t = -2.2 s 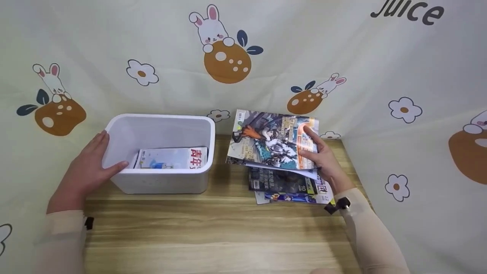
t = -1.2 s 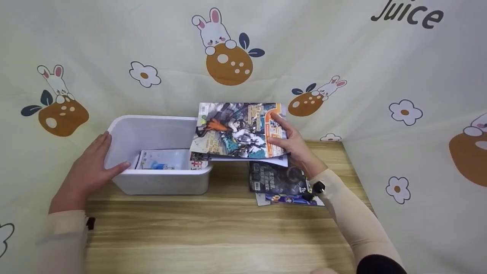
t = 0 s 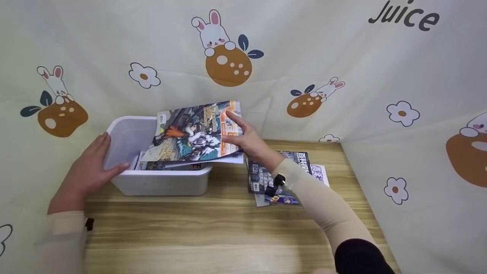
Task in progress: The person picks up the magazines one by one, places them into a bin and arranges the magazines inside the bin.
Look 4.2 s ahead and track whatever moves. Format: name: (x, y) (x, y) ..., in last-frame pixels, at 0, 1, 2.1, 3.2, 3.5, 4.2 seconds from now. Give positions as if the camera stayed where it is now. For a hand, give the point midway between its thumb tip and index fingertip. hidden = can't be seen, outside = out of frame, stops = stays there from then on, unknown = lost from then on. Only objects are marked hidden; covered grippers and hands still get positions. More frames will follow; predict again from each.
illustrated magazine with orange title: (195, 134) (172, 139) (162, 143) (169, 149) (171, 150) (170, 161)
right hand: (220, 127) (193, 128) (178, 132) (180, 130) (180, 129) (234, 137)

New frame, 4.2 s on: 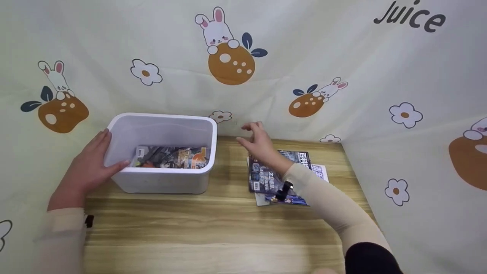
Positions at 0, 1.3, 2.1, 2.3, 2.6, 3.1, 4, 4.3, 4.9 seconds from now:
dark magazine with spacecraft cover: (271, 175) (271, 175) (271, 175) (271, 175) (271, 175) (280, 172) (283, 168) (281, 166) (281, 163)
right hand: (236, 136) (303, 168) (297, 171) (297, 171) (297, 171) (298, 170) (298, 166) stops

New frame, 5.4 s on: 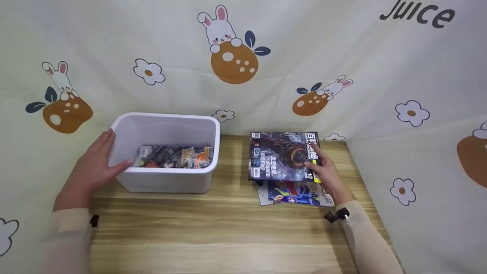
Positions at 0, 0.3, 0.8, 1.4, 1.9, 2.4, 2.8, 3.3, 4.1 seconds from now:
dark magazine with spacecraft cover: (285, 156) (282, 150) (273, 141) (257, 139) (244, 136) (223, 134) (211, 136) (197, 135) (174, 138)
right hand: (305, 155) (304, 149) (297, 140) (283, 137) (268, 134) (250, 134) (238, 133) (221, 131) (196, 133)

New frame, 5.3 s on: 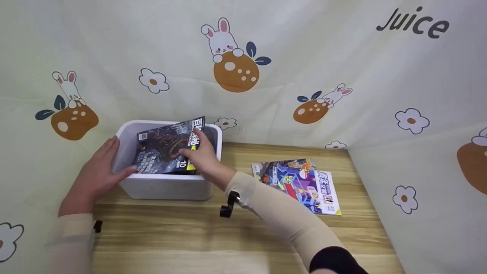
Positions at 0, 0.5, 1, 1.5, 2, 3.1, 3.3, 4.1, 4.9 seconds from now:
dark magazine with spacecraft cover: (169, 149) (171, 152) (175, 164) stops
purple and white cartoon magazine: (305, 188) (305, 188) (305, 188) (305, 188) (305, 188) (302, 192) (302, 192) (302, 187) (287, 166)
right hand: (184, 141) (187, 133) (238, 141) (305, 168) (326, 190) (322, 190) (324, 190) (323, 182) (315, 166)

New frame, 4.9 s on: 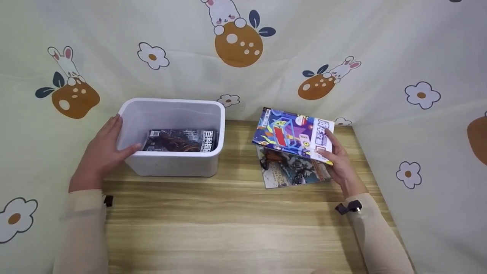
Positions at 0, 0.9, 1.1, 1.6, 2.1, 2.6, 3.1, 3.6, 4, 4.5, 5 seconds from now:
purple and white cartoon magazine: (294, 135) (260, 119) (253, 118) (232, 115) (213, 116) (193, 119) (182, 123) (175, 123) (173, 126) (168, 126) (168, 128)
right hand: (319, 143) (289, 124) (282, 121) (262, 116) (241, 114) (221, 115) (206, 116) (196, 114) (191, 116) (182, 119) (182, 121)

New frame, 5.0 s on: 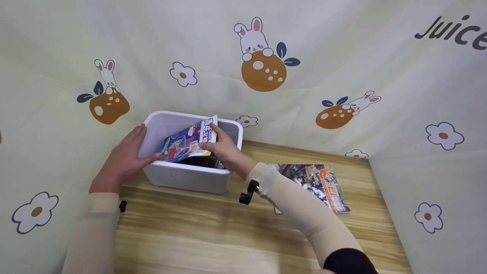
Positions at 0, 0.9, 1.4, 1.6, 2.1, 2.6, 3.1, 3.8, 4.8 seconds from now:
purple and white cartoon magazine: (188, 142) (197, 156) stops
illustrated magazine with orange title: (312, 183) (312, 183) (312, 183) (312, 183) (312, 183) (312, 183) (305, 183) (304, 180) (305, 164)
right hand: (202, 137) (248, 146) (307, 169) (319, 177) (323, 188) (324, 188) (327, 187) (326, 188) (326, 179)

